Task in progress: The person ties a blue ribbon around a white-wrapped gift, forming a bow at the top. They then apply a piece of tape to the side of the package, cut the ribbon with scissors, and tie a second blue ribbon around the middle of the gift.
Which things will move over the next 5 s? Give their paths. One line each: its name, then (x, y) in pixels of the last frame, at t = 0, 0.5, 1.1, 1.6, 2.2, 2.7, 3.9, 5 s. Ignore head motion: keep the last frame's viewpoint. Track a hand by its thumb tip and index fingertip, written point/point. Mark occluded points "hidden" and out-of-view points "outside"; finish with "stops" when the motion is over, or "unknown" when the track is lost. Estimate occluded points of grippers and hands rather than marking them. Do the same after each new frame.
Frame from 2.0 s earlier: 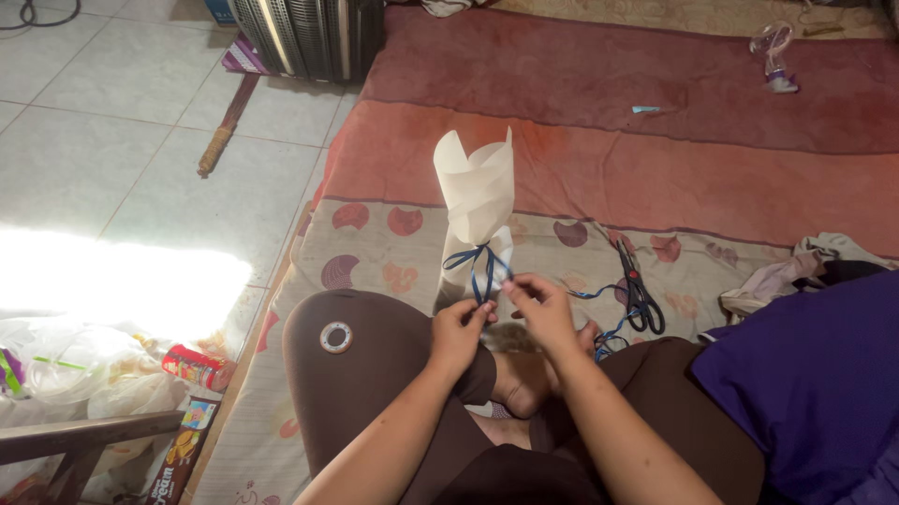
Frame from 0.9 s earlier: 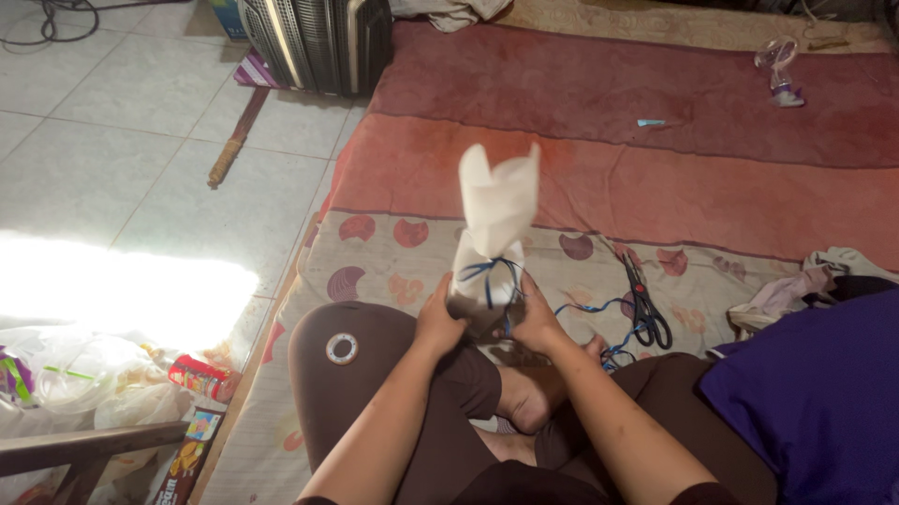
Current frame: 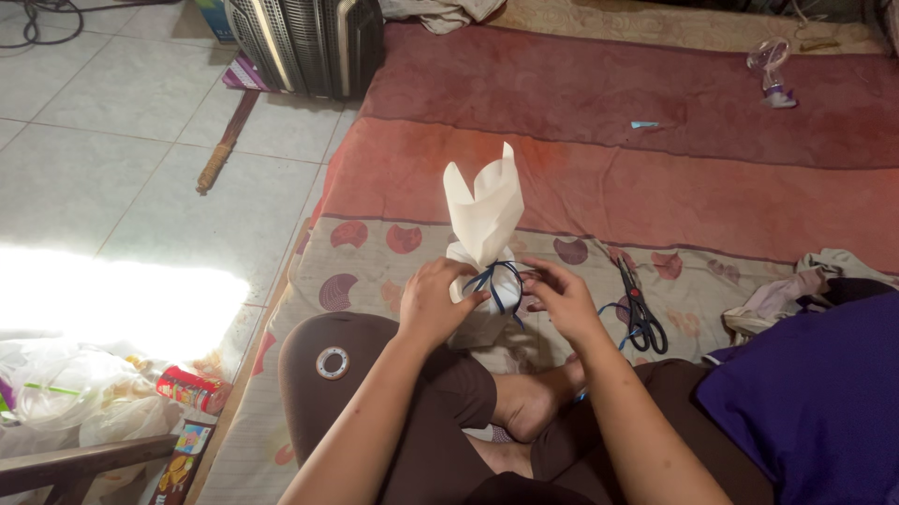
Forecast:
left hand: (488, 301)/(472, 276) (505, 307)/(477, 263) (477, 296)/(473, 261) (488, 302)/(475, 254) (449, 277)/(437, 247) (480, 280)/(472, 278) (470, 291)/(468, 285) (471, 264)/(482, 270)
right hand: (530, 283)/(524, 259) (532, 293)/(529, 298) (565, 302)/(560, 286) (530, 273)/(536, 246) (483, 318)/(519, 267) (489, 287)/(495, 287) (506, 301)/(511, 296) (504, 276)/(496, 272)

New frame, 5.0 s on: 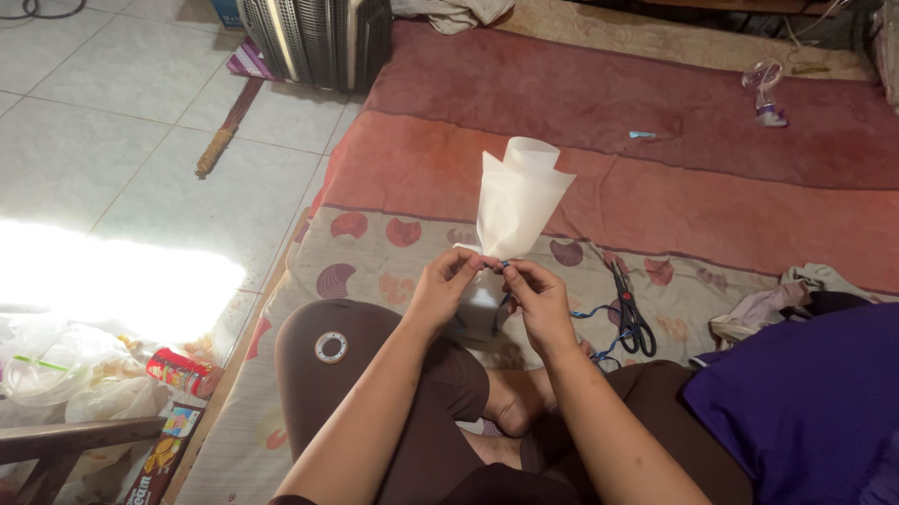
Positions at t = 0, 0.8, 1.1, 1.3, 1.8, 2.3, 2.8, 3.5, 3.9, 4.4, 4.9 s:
white-wrapped gift: (499, 247) (495, 248) (493, 248) (494, 248) (495, 249) (495, 250) (494, 252) (486, 257) (491, 259) (491, 262) (487, 266)
blue ribbon bow: (497, 268) (480, 271) (478, 285) (478, 281) (477, 285) (485, 278) (479, 284) (478, 275) (477, 291) (478, 289) (477, 278)
left hand: (478, 258)/(488, 264) (473, 271)/(459, 257) (470, 281)/(472, 265) (471, 292)/(472, 267) (470, 281)/(464, 256) (480, 282)/(483, 257) (473, 283)/(470, 249) (475, 291)/(456, 253) (467, 302)/(460, 263) (470, 295)/(454, 255) (437, 274)/(433, 246)
right hand: (508, 271)/(500, 267) (488, 283)/(483, 276) (484, 287)/(478, 281) (485, 284)/(481, 276) (484, 292)/(476, 283) (494, 279)/(492, 275) (487, 290)/(482, 280) (485, 288)/(483, 281) (492, 290)/(488, 285) (484, 300)/(482, 292) (511, 285)/(512, 276)

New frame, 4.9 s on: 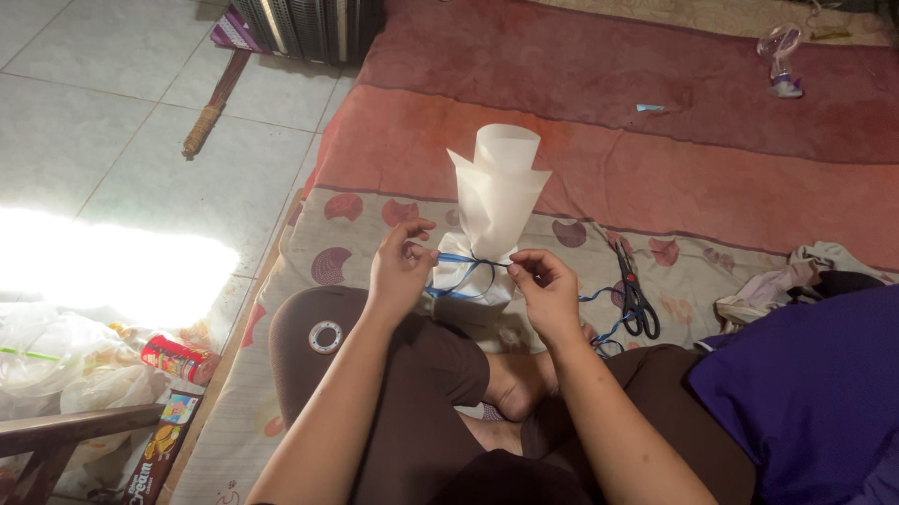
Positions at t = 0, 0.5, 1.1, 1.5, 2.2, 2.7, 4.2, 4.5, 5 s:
white-wrapped gift: (486, 250) (484, 247) (490, 249) (487, 248) (491, 249) (486, 246) (489, 230) (492, 233) (494, 223)
blue ribbon bow: (475, 262) (473, 260) (480, 263) (479, 261) (481, 262) (479, 259) (486, 233) (489, 245) (492, 225)
left hand: (433, 258)/(429, 229) (427, 255)/(404, 235) (468, 269)/(447, 242) (493, 291)/(485, 292) (472, 302)/(465, 302) (471, 287)/(426, 277) (436, 217)/(453, 210) (405, 243)/(417, 236) (443, 254)/(458, 244)
right hand: (511, 268)/(512, 259) (510, 270)/(517, 253) (501, 279)/(506, 260) (505, 277)/(502, 265) (517, 257)/(511, 257) (518, 258)/(513, 256) (537, 228)/(529, 233) (531, 270)/(537, 245) (504, 291)/(523, 259)

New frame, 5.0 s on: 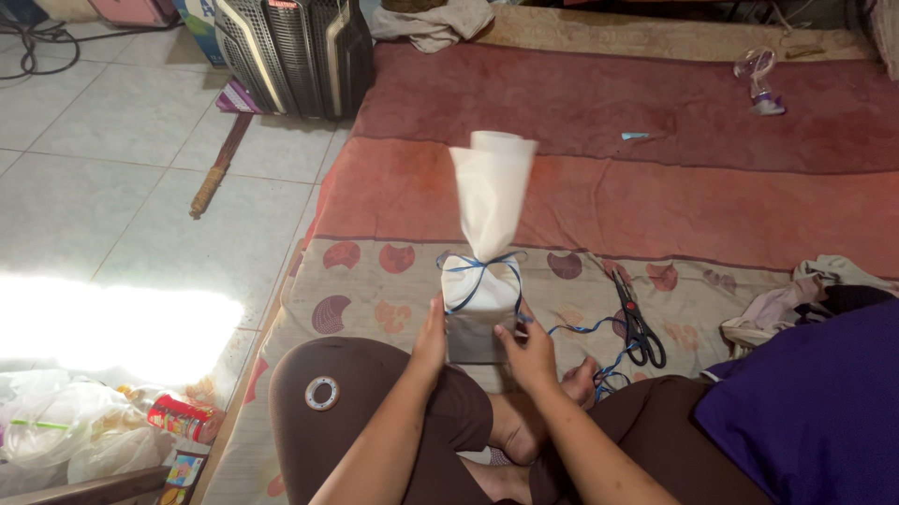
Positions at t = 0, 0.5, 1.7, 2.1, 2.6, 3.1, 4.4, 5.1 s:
white-wrapped gift: (483, 264) (494, 275) (489, 269) (489, 270) (489, 274) (489, 275) (495, 278) (499, 274)
blue ribbon bow: (482, 267) (494, 284) (487, 280) (487, 279) (487, 281) (488, 283) (492, 288) (501, 280)
left hand: (434, 299)/(450, 286) (482, 322)/(452, 285) (483, 313)/(477, 320) (481, 320)/(476, 315) (482, 322)/(477, 317) (480, 322)/(475, 318) (480, 327)/(468, 322) (451, 310)/(427, 287)
right hand: (498, 331)/(516, 298) (519, 320)/(526, 318) (515, 274)/(514, 271) (514, 275)/(514, 267) (524, 264)/(527, 271) (532, 267)/(532, 279) (546, 258)/(528, 263) (507, 367)/(533, 322)

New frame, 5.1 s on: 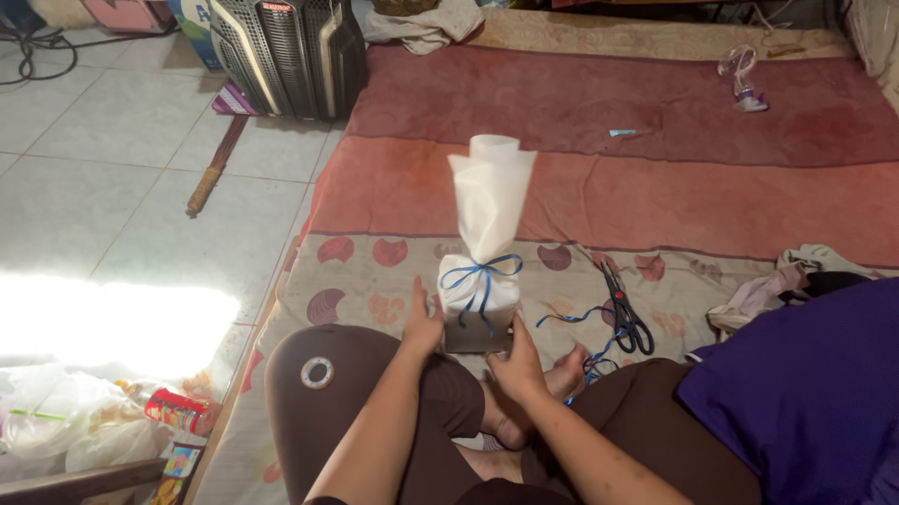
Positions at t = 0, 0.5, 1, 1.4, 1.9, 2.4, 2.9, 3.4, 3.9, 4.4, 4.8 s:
white-wrapped gift: (482, 264) (496, 266) (469, 282) (459, 284) (463, 277) stops
blue ribbon bow: (483, 269) (506, 261) (476, 250) (461, 250) stops
small tape roll: (316, 372) (316, 372) (316, 372) (316, 372) (345, 341) (481, 329) (472, 344) (479, 350) (487, 354) stops
left hand: (438, 302)/(415, 280) (468, 326)/(451, 299) (464, 319)/(449, 317) (401, 352)/(389, 318) (353, 356)/(341, 323) (474, 345)/(480, 297) (470, 353)/(478, 318) (472, 345)/(479, 327) (479, 350)/(483, 335) stops
right hand: (491, 354)/(516, 311) (486, 351)/(531, 299) (499, 328)/(499, 308) (496, 327)/(514, 302) (539, 310)/(559, 284) (500, 335)/(492, 325) (487, 346)/(477, 355) (493, 348)/(479, 351) (495, 354)/(485, 361) stops

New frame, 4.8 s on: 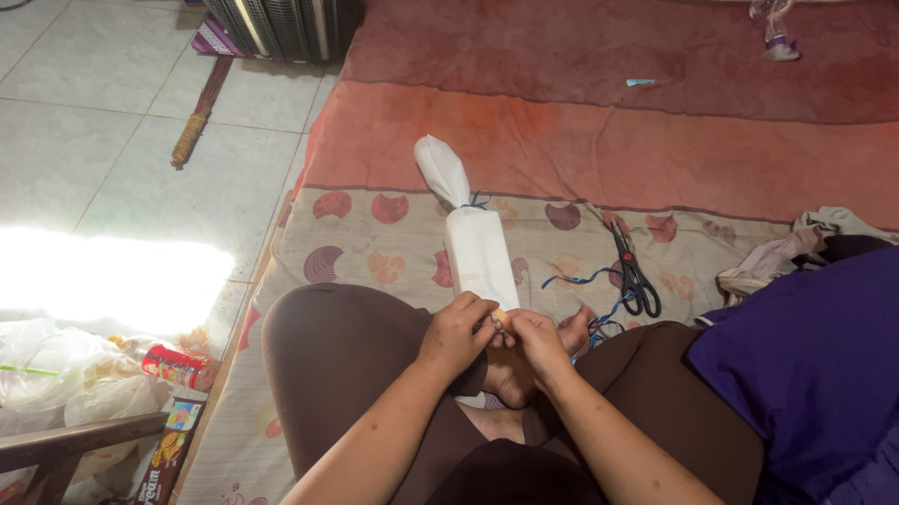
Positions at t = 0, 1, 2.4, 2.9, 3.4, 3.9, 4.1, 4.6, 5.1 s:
small tape roll: (497, 320) (488, 326) (496, 328) (493, 357) (490, 368) (492, 351) (489, 352) (480, 334) (476, 330)
black scissors: (632, 274) (632, 274) (632, 274) (632, 274) (632, 274) (625, 271) (627, 266) (630, 278) (607, 302)
left hand: (492, 321)/(494, 306) (483, 322)/(493, 309) (506, 338)/(505, 298) (511, 346)/(503, 323) (508, 356)/(513, 326) (494, 336)/(500, 308) (494, 337)/(501, 303) (483, 313)/(482, 288) (482, 313)/(487, 288)
right hand: (509, 318)/(496, 326) (502, 325)/(500, 317) (513, 317)/(512, 315) (526, 313)/(524, 307) (511, 319)/(514, 308) (636, 286)/(645, 277) (634, 300)/(655, 284) (615, 289)/(616, 292) (625, 324)/(606, 297)

